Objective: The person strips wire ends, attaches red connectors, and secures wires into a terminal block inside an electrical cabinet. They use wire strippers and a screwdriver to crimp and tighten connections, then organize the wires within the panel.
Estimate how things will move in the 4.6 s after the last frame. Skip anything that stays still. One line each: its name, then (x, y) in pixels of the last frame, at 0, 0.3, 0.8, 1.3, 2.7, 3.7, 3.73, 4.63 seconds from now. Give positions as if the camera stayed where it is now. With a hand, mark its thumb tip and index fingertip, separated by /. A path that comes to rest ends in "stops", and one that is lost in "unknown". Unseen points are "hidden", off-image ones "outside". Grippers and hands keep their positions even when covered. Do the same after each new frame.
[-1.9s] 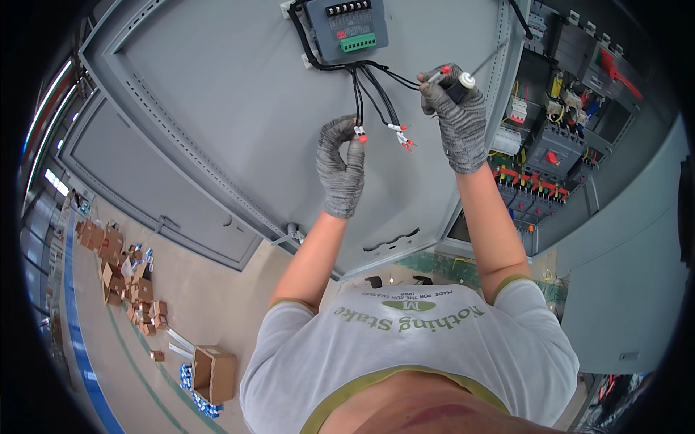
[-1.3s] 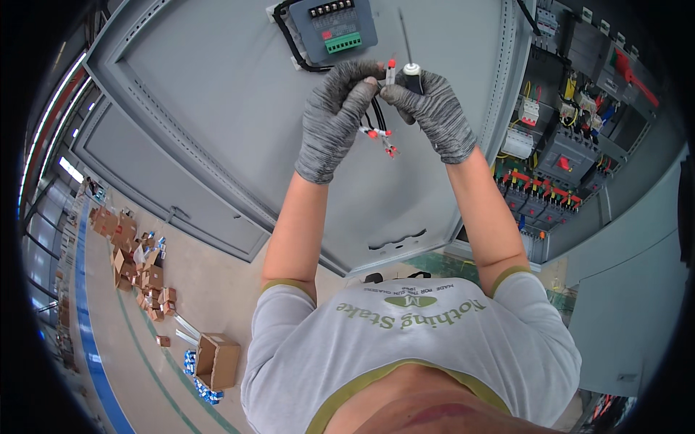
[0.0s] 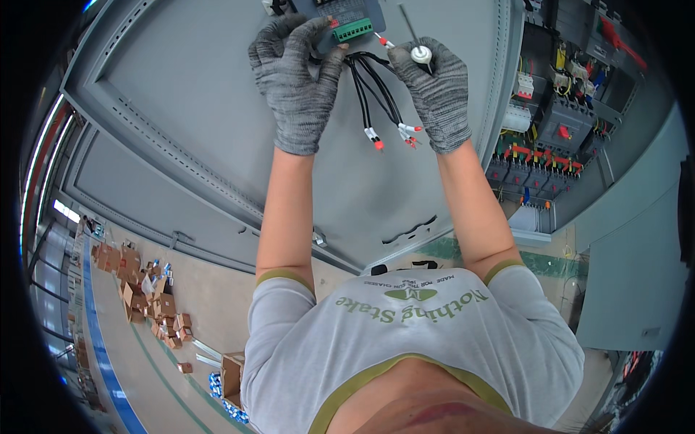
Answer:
screwdriver with blue and white handle: (421, 54) (411, 41) (407, 28) (418, 29) (429, 72) (397, 80) (397, 83) (373, 100)
green terminal block: (353, 30) (353, 30) (353, 30) (359, 29) (369, 40) (381, 46) (382, 46) (357, 49)
black wire pair with red ferrules: (391, 52) (386, 46) (392, 34) (395, 31) (394, 63) (390, 59) (391, 60) (373, 62)
left hand: (345, 45)/(326, 21) (358, 43)/(335, 17) (340, 45)/(322, 7) (356, 47)/(345, 21) (334, 26)/(376, 27) (365, 38)/(377, 34) (363, 38)/(376, 35) (312, 33)/(364, 35)
right hand: (388, 54)/(400, 57) (383, 45)/(400, 41) (388, 37)/(404, 22) (393, 37)/(414, 25) (386, 73)/(398, 73) (391, 73)/(402, 62) (393, 72)/(403, 61) (382, 75)/(386, 52)

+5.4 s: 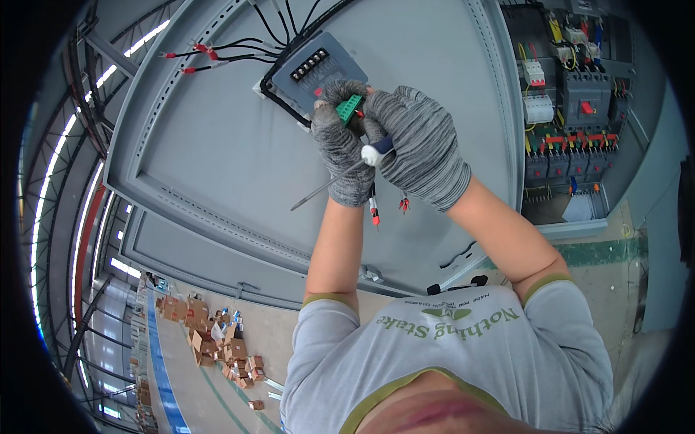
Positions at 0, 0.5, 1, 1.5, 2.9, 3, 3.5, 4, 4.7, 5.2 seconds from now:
screwdriver with blue and white handle: (371, 155) (376, 142) (393, 130) (380, 135) (398, 129) (408, 116) (420, 116) (471, 104) (459, 100) (446, 101)
black wire pair with red ferrules: (362, 116) (357, 115) (371, 113) (372, 111) (384, 114) (387, 109) (381, 120) (388, 132) (397, 127) (397, 124)
left hand: (313, 102)/(359, 89) (304, 103)/(348, 88) (322, 93)/(366, 87) (324, 96)/(357, 92) (337, 114)/(352, 90) (360, 123)/(355, 95) (375, 123)/(354, 105) (371, 124)/(353, 105) (378, 120)/(359, 95) (377, 116)/(358, 92)
right hand: (368, 128)/(371, 109) (365, 123)/(366, 113) (377, 127)/(381, 112) (369, 124)/(373, 109) (377, 127)/(388, 114) (380, 120)/(390, 111) (384, 126)/(397, 114) (457, 118)/(471, 99) (514, 121)/(503, 95) (504, 119)/(491, 90)

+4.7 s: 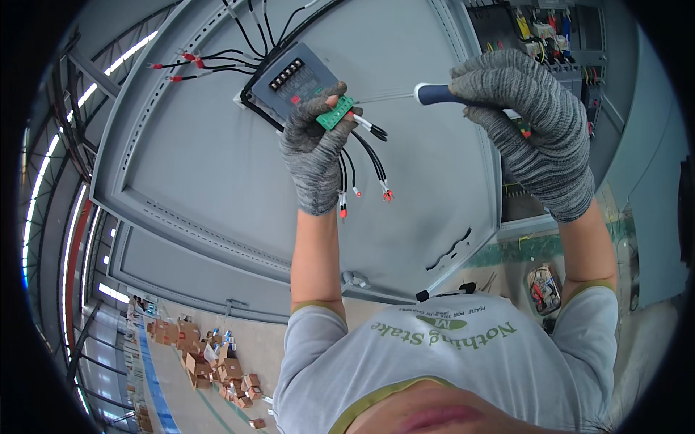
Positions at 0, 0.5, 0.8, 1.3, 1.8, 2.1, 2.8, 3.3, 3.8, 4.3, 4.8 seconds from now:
screwdriver with blue and white handle: (424, 94) (411, 95) (399, 94) (401, 96) (392, 88) (389, 110) (397, 119) (391, 126) (383, 131) (390, 120) (385, 126)
left hand: (352, 122)/(332, 99) (350, 119)/(332, 97) (351, 117)/(333, 96) (355, 118)/(338, 100) (337, 111)/(329, 93) (315, 106)/(332, 86) (321, 90)/(353, 78) (319, 89)/(353, 78) (322, 86)/(354, 76) (324, 86)/(355, 77) (314, 87)/(345, 76)
right hand: (478, 109)/(463, 85) (467, 107)/(451, 81) (453, 103)/(424, 83) (442, 102)/(431, 75) (436, 104)/(415, 68) (443, 122)/(414, 93) (445, 160)/(420, 142) (444, 168)/(412, 145) (435, 167)/(402, 149) (438, 148)/(406, 135) (445, 149)/(401, 138)

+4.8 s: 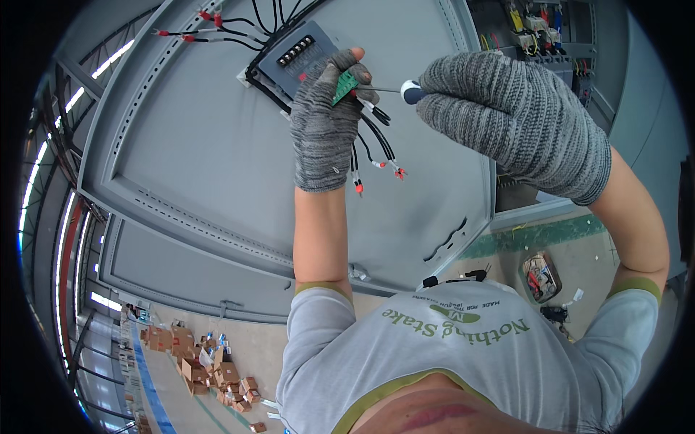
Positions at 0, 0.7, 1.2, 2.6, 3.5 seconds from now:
left hand: (328, 61)/(359, 52) (346, 62)/(373, 54) (350, 62)/(375, 55) (335, 66)/(362, 53) (344, 62)/(368, 50)
right hand: (469, 117)/(430, 103) (468, 124)/(431, 106) (464, 122)/(427, 103) (465, 103)/(447, 83) (453, 107)/(425, 82)

